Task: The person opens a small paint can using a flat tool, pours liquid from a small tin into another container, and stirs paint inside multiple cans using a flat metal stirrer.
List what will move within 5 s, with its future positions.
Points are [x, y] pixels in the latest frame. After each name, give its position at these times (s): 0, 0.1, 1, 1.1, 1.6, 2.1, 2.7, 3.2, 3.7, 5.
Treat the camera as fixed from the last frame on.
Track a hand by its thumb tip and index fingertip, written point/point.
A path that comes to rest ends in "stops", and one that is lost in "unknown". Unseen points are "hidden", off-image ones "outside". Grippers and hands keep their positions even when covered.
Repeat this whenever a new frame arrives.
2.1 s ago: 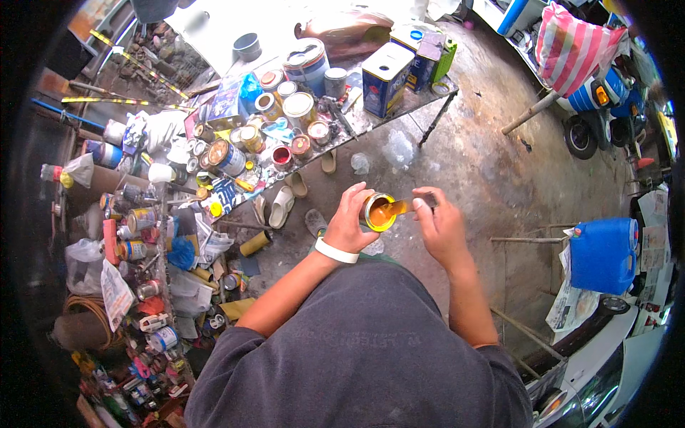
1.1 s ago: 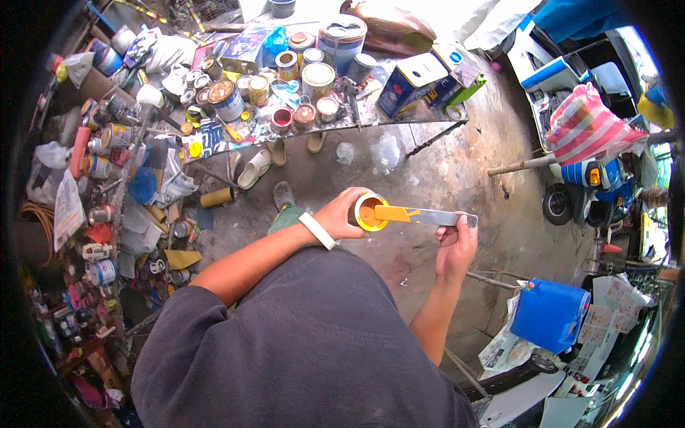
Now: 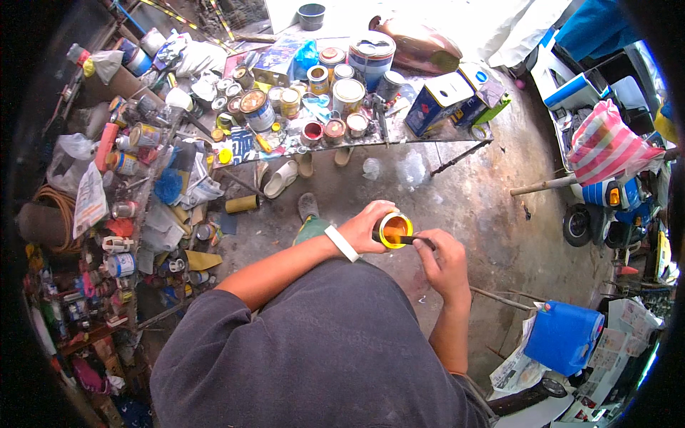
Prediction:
small yellow-rimmed can of orange paint: [394, 230] [394, 231] [396, 229] [394, 229] [392, 220] [365, 172] [325, 119] [325, 114] stops
flat metal stirrer: [411, 240] [417, 228] [420, 236] [416, 237] [416, 223] [398, 167] [360, 109] [361, 108] [361, 103] [361, 99]
left hand: [389, 249]/[397, 210] [389, 249]/[396, 211] [391, 247]/[399, 210] [391, 247]/[399, 210] [390, 239]/[395, 202] [362, 189]/[363, 154] [318, 136]/[328, 107] [316, 131]/[329, 101] [314, 127]/[326, 101] [314, 125]/[327, 98]
right hand: [418, 240]/[422, 236] [420, 237]/[423, 232] [421, 240]/[425, 235] [423, 239]/[428, 234] [418, 225]/[421, 220] [420, 162]/[416, 164] [392, 98]/[386, 103] [392, 98]/[387, 102] [392, 94]/[387, 97] [394, 90]/[389, 94]

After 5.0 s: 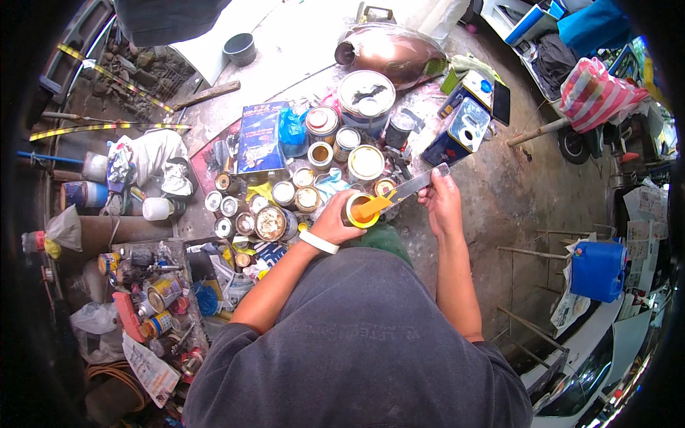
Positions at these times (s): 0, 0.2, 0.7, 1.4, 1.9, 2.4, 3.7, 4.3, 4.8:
small yellow-rimmed can of orange paint: [362, 210] [362, 211] [363, 212] [363, 213] [365, 215] [363, 215] [343, 227] [271, 273] [275, 257]
flat metal stirrer: [404, 190] [405, 192] [406, 192] [405, 192] [403, 195] [383, 210] [355, 211] [259, 257] [261, 244]
left hand: [363, 232]/[357, 193] [363, 233]/[357, 193] [363, 234]/[358, 194] [364, 234]/[359, 194] [364, 238]/[362, 195] [363, 234]/[359, 196] [359, 242]/[346, 204] [299, 260]/[268, 264] [294, 246]/[270, 253]
right hand: [435, 170]/[430, 175] [438, 171]/[431, 177] [439, 171]/[433, 177] [437, 172]/[431, 178] [434, 175]/[427, 179] [394, 209]/[395, 202] [376, 197]/[376, 186] [302, 238]/[290, 212] [359, 231]/[352, 215]

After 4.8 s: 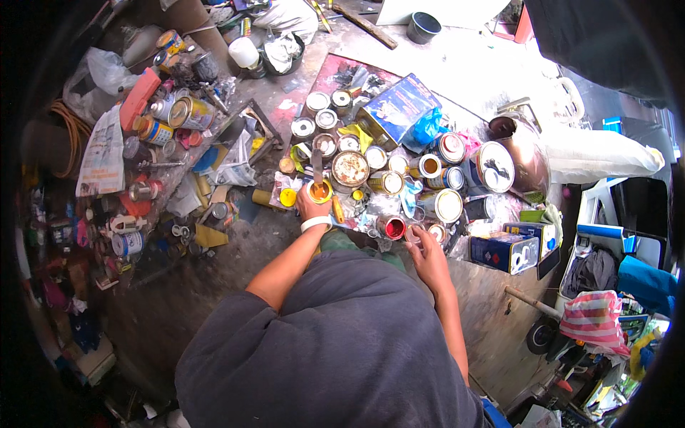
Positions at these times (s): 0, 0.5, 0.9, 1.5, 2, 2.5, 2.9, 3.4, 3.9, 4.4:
small yellow-rimmed can of orange paint: [319, 192] [322, 190] [323, 204] [323, 202] [329, 204] stops
flat metal stirrer: [318, 171] [321, 169] [328, 187] [329, 186] [331, 186] [331, 186] hidden hidden hidden hidden
left hand: [329, 198]/[308, 182] [331, 201]/[310, 182] [327, 212]/[314, 191] [328, 216]/[310, 184] [330, 258]/[322, 252] [437, 376]/[453, 351] outside [496, 369]/[501, 355] [484, 314]/[472, 304] [506, 310]/[506, 299]
right hand: [408, 245]/[414, 230] [405, 248]/[411, 233] [404, 253]/[410, 240] [399, 259]/[404, 248] [397, 289]/[397, 283] [393, 328]/[393, 327] [384, 336]/[383, 335] [415, 341]/[408, 337] [462, 310]/[448, 312] [492, 299]/[489, 307]

